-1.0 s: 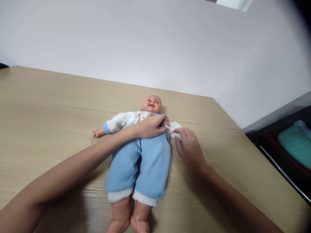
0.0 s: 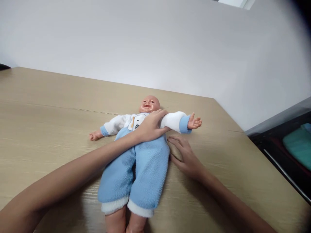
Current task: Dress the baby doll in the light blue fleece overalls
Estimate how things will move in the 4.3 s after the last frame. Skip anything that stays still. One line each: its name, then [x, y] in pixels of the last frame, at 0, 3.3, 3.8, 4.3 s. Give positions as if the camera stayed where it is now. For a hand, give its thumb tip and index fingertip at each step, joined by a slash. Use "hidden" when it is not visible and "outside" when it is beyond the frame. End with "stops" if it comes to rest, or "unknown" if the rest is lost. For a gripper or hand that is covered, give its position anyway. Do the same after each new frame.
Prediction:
baby doll in light blue overalls: [139, 146] hidden [133, 137] [141, 142]
right hand: [172, 153]/[167, 140] [162, 150]/[162, 146] [165, 151]/[171, 156] [174, 144]/[176, 143]

